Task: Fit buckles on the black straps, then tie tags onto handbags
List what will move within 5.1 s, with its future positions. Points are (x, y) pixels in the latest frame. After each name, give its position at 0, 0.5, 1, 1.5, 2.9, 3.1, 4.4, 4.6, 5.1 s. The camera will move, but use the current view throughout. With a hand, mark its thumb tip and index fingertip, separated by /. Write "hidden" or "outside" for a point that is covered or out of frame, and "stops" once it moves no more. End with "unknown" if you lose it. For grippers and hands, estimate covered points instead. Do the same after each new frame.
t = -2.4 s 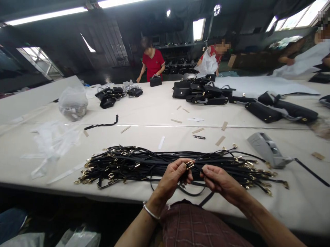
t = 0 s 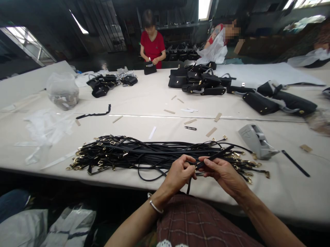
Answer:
black strap with gold buckle: (198, 165) (195, 165) (194, 170) (190, 167) (182, 172) (181, 172) (181, 174) (180, 172) (180, 171)
left hand: (195, 167)/(195, 163) (193, 168)/(192, 161) (200, 171)/(196, 160) (196, 174)/(193, 168) (183, 180)/(182, 164) (183, 179)/(180, 162) (184, 179)/(179, 172) (178, 171)/(174, 170) (176, 167)/(172, 171)
right hand: (204, 161)/(200, 160) (201, 164)/(198, 161) (195, 165)/(193, 165) (192, 165)/(187, 158) (184, 170)/(196, 174) (182, 169)/(193, 175) (181, 177)/(191, 180) (181, 177)/(190, 174) (183, 174)/(182, 168)

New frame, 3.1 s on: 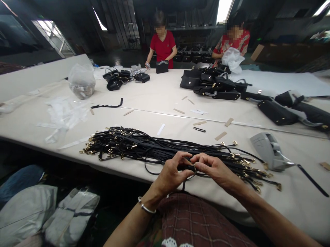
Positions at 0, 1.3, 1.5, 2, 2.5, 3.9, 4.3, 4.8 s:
black strap with gold buckle: (193, 167) (192, 169) (191, 167) (191, 166) (191, 169) (211, 169) (227, 191) (228, 197)
left hand: (194, 173)/(192, 158) (195, 173)/(190, 166) (189, 166)/(184, 165) (188, 161)/(182, 165) (191, 161)/(190, 171) (200, 178)/(199, 177) unknown
right hand: (195, 163)/(205, 171) (193, 171)/(202, 175) (192, 171)/(201, 170) (194, 169)/(193, 163) (194, 173)/(192, 169) (224, 170)/(217, 178) (239, 200)/(234, 202) (229, 197)/(231, 201)

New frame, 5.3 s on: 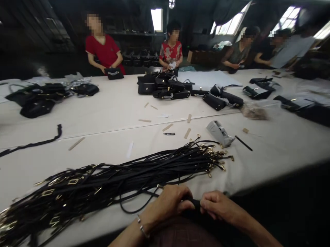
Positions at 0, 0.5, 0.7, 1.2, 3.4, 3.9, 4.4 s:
black strap with gold buckle: (196, 204) (152, 174) (143, 174) hidden hidden hidden hidden
bundle of black straps: (126, 180) (126, 180) (126, 180) (126, 180) (114, 138) (124, 136) (131, 134)
left hand: (193, 208)/(192, 201) (118, 177)/(119, 174) (72, 178)/(71, 176) (88, 216)/(92, 233) (79, 129)/(67, 139) unknown
right hand: (198, 202)/(203, 214) (217, 181)/(219, 178) (200, 162)/(202, 160) (173, 171)/(171, 161) unknown

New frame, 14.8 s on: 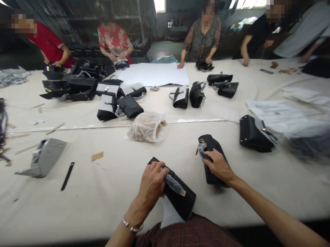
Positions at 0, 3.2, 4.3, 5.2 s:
black handbag with tag: (173, 190) (213, 137) stops
black handbag with tag: (213, 160) (233, 135) stops
black handbag with wrapped handle: (196, 94) (207, 78) (177, 148) (178, 151)
left hand: (162, 176)/(169, 173) (165, 149)/(171, 143) (157, 155)/(162, 153) (161, 133)/(164, 127)
right hand: (204, 160)/(201, 157) (219, 73)/(218, 71) (192, 143)/(193, 134) (186, 148)/(183, 147)

